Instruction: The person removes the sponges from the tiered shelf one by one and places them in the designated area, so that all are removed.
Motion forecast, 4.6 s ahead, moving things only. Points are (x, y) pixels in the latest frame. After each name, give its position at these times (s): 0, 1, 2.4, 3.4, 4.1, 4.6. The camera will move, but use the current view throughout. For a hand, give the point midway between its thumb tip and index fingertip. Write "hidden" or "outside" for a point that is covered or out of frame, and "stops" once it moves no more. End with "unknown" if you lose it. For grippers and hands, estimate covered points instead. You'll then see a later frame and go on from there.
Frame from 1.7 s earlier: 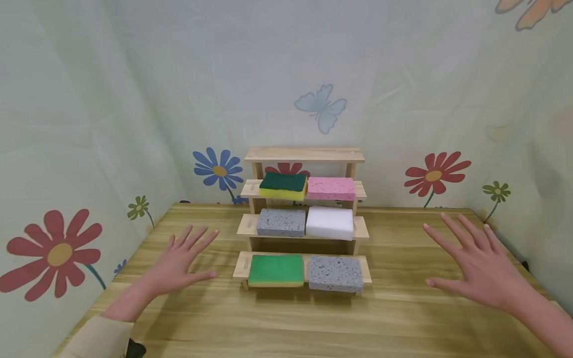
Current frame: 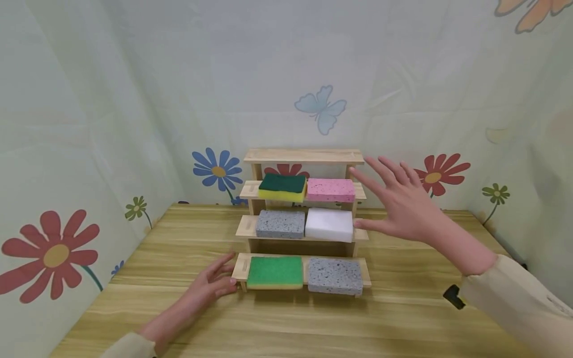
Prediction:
dark green and yellow sponge: (283, 187) (283, 187) (282, 187) (279, 175) (330, 162) (364, 166)
right hand: (347, 198) (295, 181) (289, 186) (292, 174) (340, 157) (374, 163)

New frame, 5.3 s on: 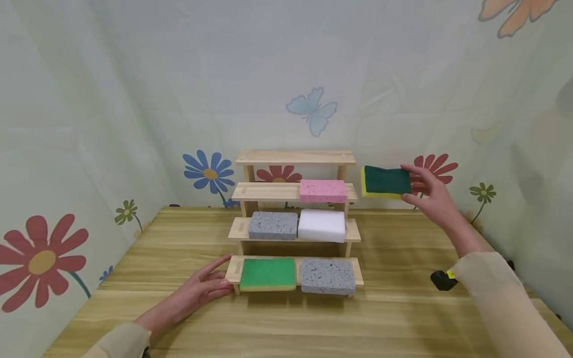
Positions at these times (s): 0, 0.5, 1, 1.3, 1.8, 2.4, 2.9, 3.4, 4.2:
dark green and yellow sponge: (386, 182) (385, 201) (382, 219) (380, 229) (376, 234) stops
right hand: (394, 179) (389, 199) (386, 216) (382, 224) stops

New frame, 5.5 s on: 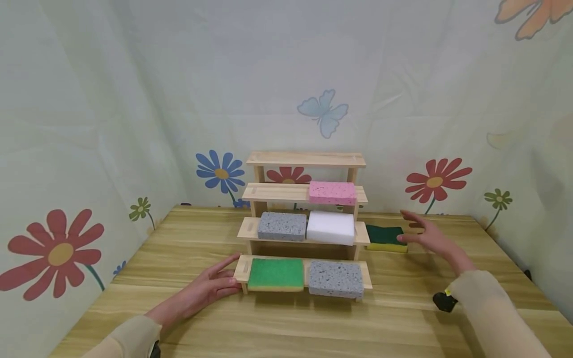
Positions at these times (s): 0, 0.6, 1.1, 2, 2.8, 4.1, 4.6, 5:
pink sponge: (333, 193) (333, 193) (333, 193) (333, 193) (333, 193) (414, 196) (429, 207) (432, 216)
right hand: (390, 222) (386, 202) (372, 191) (347, 190) (339, 190) (418, 195) (430, 205) (432, 214)

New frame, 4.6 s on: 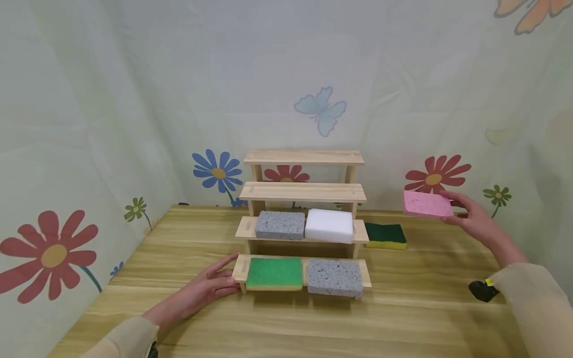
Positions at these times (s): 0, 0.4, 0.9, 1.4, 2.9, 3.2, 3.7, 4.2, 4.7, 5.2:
pink sponge: (428, 205) (432, 214) (433, 228) (434, 236) stops
right hand: (429, 203) (432, 211) (435, 224) (436, 233) (433, 237) (433, 237) (435, 237) (436, 237) (422, 217) (396, 189)

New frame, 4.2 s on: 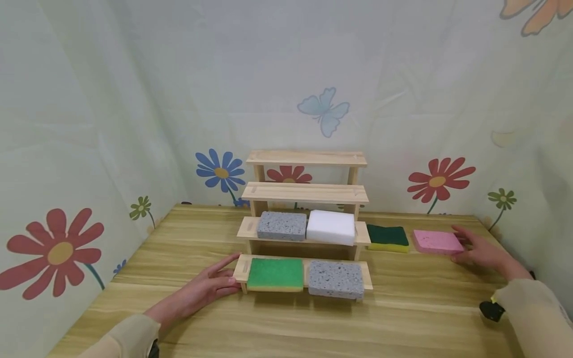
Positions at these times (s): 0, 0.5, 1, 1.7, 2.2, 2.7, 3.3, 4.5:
right hand: (439, 240) (425, 220) (398, 191) (325, 196) (295, 211) (284, 216) (287, 222) (291, 216)

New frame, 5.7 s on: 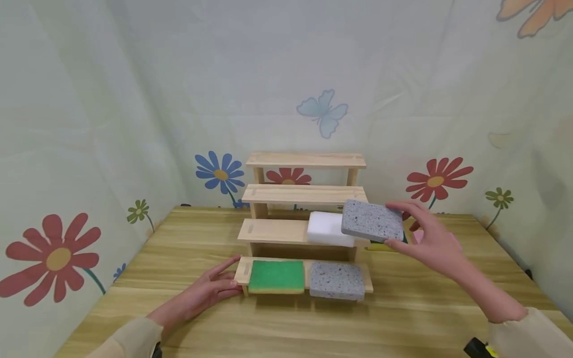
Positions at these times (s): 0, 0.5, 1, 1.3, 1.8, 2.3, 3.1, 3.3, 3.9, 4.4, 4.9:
gray speckled sponge: (372, 222) (402, 239) (404, 252) (401, 260) (399, 270) stops
right hand: (377, 223) (405, 239) (405, 250) (403, 257) (399, 266) (398, 269) (398, 270) (398, 270) (398, 270) (399, 270) (401, 257)

